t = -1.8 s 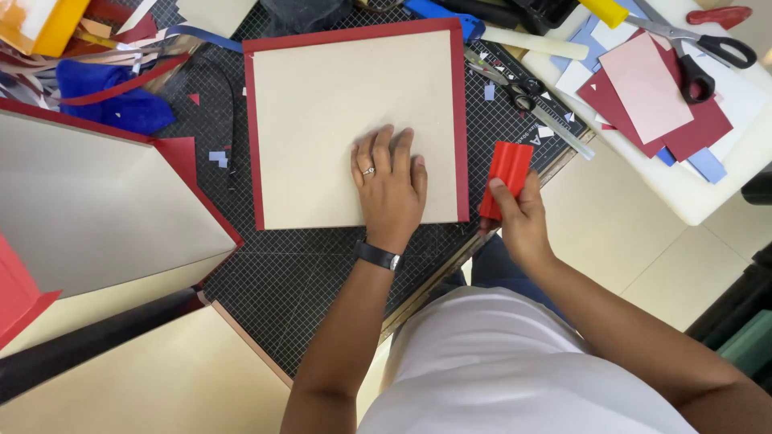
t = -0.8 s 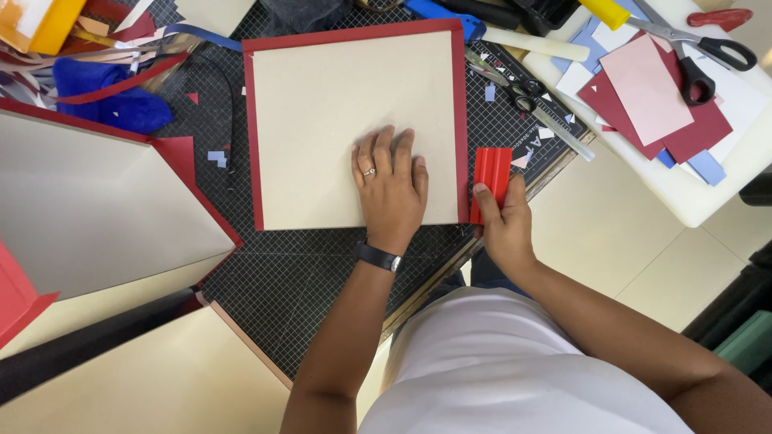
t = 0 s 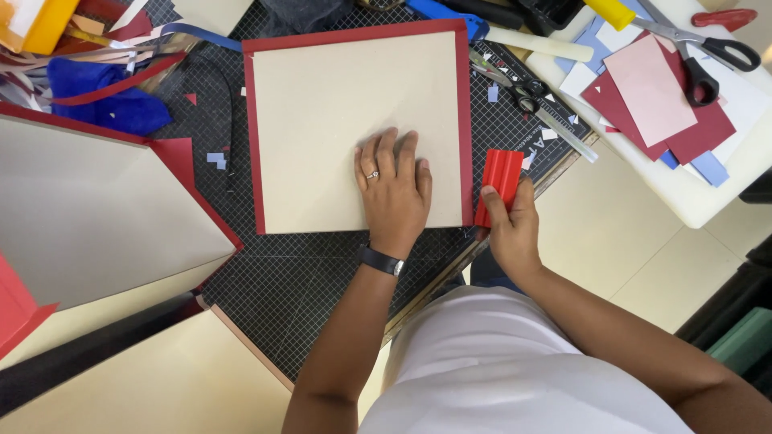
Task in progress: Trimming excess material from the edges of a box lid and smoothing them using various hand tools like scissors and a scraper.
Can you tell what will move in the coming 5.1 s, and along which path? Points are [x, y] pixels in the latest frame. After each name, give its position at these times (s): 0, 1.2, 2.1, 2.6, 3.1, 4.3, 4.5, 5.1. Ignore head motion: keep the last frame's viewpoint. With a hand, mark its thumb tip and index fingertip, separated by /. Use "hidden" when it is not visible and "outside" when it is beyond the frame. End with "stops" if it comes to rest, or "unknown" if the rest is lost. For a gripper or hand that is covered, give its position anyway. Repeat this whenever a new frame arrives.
red plastic scraper: [499, 187] [497, 186] [496, 162] [493, 64] outside [420, 95] [322, 36] [336, 39]
left hand: [422, 161]/[413, 136] [423, 160]/[414, 134] [423, 161]/[413, 133] [418, 159]/[410, 134] [418, 161]/[411, 136] [315, 76]/[275, 65] [314, 77]/[276, 66] [314, 72]/[275, 59]
right hand: [490, 188]/[494, 188] [488, 188]/[495, 188] [489, 165]/[499, 163] [487, 70]/[500, 83] outside [439, 90]/[413, 86] [347, 35]/[319, 29] [353, 41]/[329, 34]

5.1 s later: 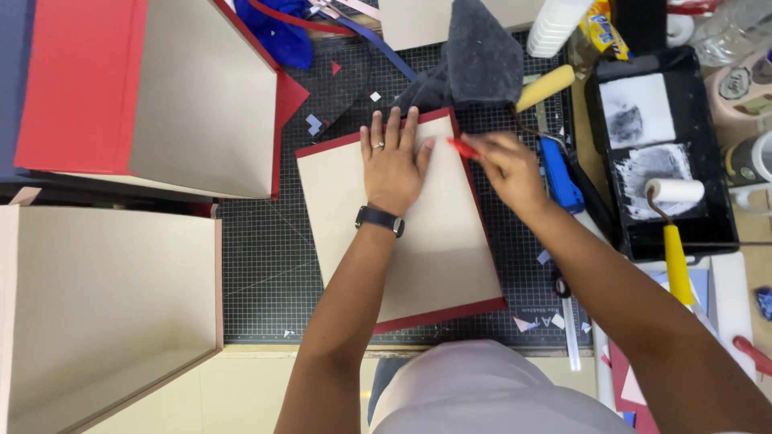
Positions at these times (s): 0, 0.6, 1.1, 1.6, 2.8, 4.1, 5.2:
red plastic scraper: [464, 147] [540, 276] [524, 289] stops
yellow-handled glue roller: [673, 242] [673, 242] [675, 233] [727, 188] [684, 183] [617, 239] [544, 336]
left hand: [431, 143]/[413, 110] [463, 196]/[448, 156] [514, 238]/[500, 190] [509, 241]/[502, 197] [507, 243]/[501, 200] [499, 222]/[502, 178] [507, 183]/[523, 178]
right hand: [476, 151]/[464, 135] [544, 289]/[551, 261] [663, 263]/[691, 239] [730, 211]/[736, 191] [685, 192]/[691, 185] [631, 272]/[654, 256] [555, 368]/[552, 337]

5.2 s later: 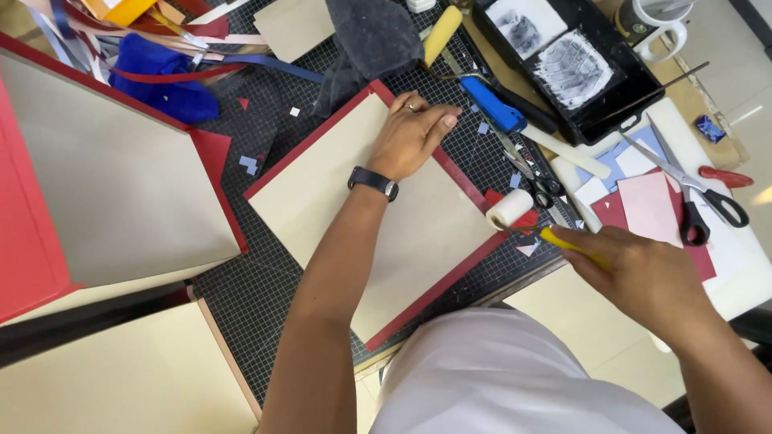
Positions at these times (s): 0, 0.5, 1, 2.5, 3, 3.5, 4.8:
yellow-handled glue roller: [549, 235] [550, 237] [574, 253] [447, 128] [411, 90] [416, 74] [501, 183]
left hand: [449, 118]/[461, 109] [448, 119]/[460, 113] [448, 119]/[460, 112] [334, 38]/[369, 51] [324, 36]/[359, 48] [333, 35]/[358, 52] [323, 37]/[362, 45]
right hand: [572, 257]/[556, 232] [571, 260]/[557, 234] [601, 276]/[583, 252] [460, 140]/[449, 123] [422, 103]/[412, 84] [425, 91]/[419, 70] [523, 194]/[507, 177]

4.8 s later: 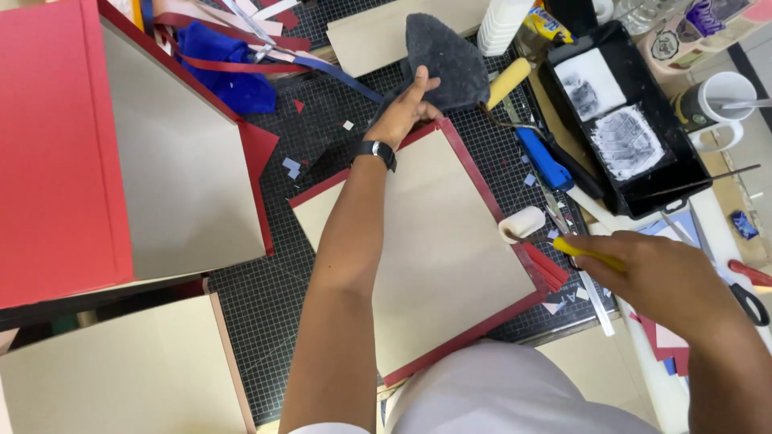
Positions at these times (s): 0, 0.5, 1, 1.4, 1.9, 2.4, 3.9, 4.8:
red plastic scraper: [545, 266] [545, 266] [545, 266] [545, 266] [545, 266] [552, 258] [472, 163] [557, 230]
yellow-handled glue roller: [561, 245] [566, 263] [601, 298] [611, 312] [676, 177] [650, 180] stops
dark grey cloth: [444, 64] [444, 64] [444, 64] [444, 64] [444, 64] [456, 73] [429, 71] [429, 71]
left hand: [420, 70]/[442, 80] [427, 71]/[446, 81] [431, 73]/[450, 78] [429, 70]/[448, 77] [413, 63]/[435, 66] [434, 57]/[447, 38] [429, 156]/[413, 130] [338, 233]/[290, 199]
right hand: [586, 263]/[568, 241] [591, 287]/[574, 260] [639, 328]/[620, 299] [651, 343]/[630, 312] [683, 190]/[694, 173] [550, 273]/[558, 246] [475, 165]/[471, 154] [545, 236]/[553, 225]

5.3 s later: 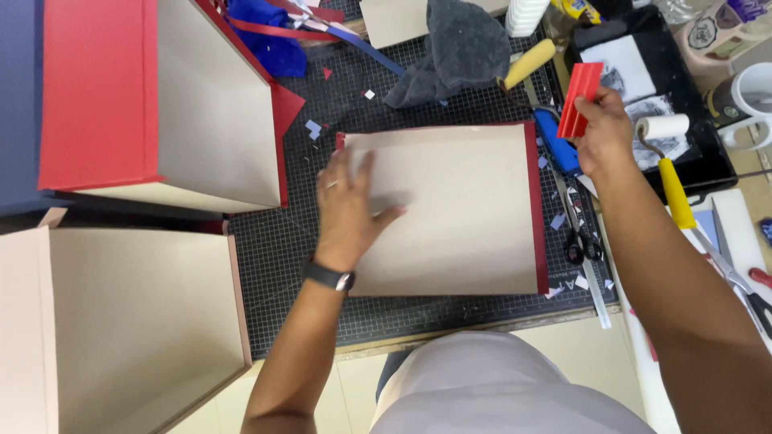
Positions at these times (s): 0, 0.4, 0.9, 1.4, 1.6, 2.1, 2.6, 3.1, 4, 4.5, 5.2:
red plastic scraper: [580, 100] [465, 52] [448, 74] [490, 114] [491, 146] [560, 134] [545, 35] [572, 85] [510, 143] [515, 140] [467, 137]
dark grey cloth: [458, 52] [458, 52] [453, 43] [443, 83] [445, 90] [459, 91] [464, 56] stops
left hand: [404, 211]/[372, 152] [466, 169]/[450, 118] [457, 172]/[446, 136] [454, 175]/[446, 140] [452, 176]/[446, 143] [452, 177]/[447, 141] [455, 165]/[444, 144] [520, 172]/[506, 126] [496, 180]/[466, 123] [480, 185]/[458, 142] [446, 186]/[410, 130]
right hand: [579, 96]/[587, 88] [459, 51]/[464, 48] [438, 49]/[457, 26] [456, 122]/[452, 112] [453, 146]/[456, 137] [514, 152]/[509, 144] outside/[553, 6] [584, 67]/[557, 88] [537, 155]/[514, 149] [551, 149]/[527, 141] [497, 159]/[479, 143]

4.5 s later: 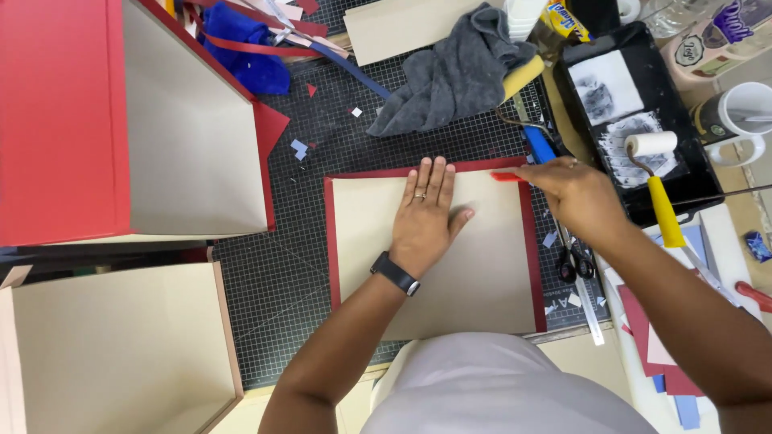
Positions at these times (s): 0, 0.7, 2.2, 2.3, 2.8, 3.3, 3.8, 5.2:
red plastic scraper: [510, 177] [469, 173] [407, 168] [411, 184] [389, 183] [361, 171] [331, 180] [422, 127]
left hand: [473, 212]/[450, 167] [439, 214]/[401, 156] [405, 221]/[370, 177] [405, 226]/[368, 178] [392, 223]/[347, 180] [392, 245]/[357, 214] [393, 252]/[358, 218] [414, 349]/[395, 278]
right hand: [545, 177]/[521, 169] [490, 186]/[472, 171] [430, 177]/[410, 165] [435, 194]/[414, 182] [418, 190]/[393, 180] [391, 170]/[366, 168] [357, 185]/[332, 178] [446, 130]/[426, 120]

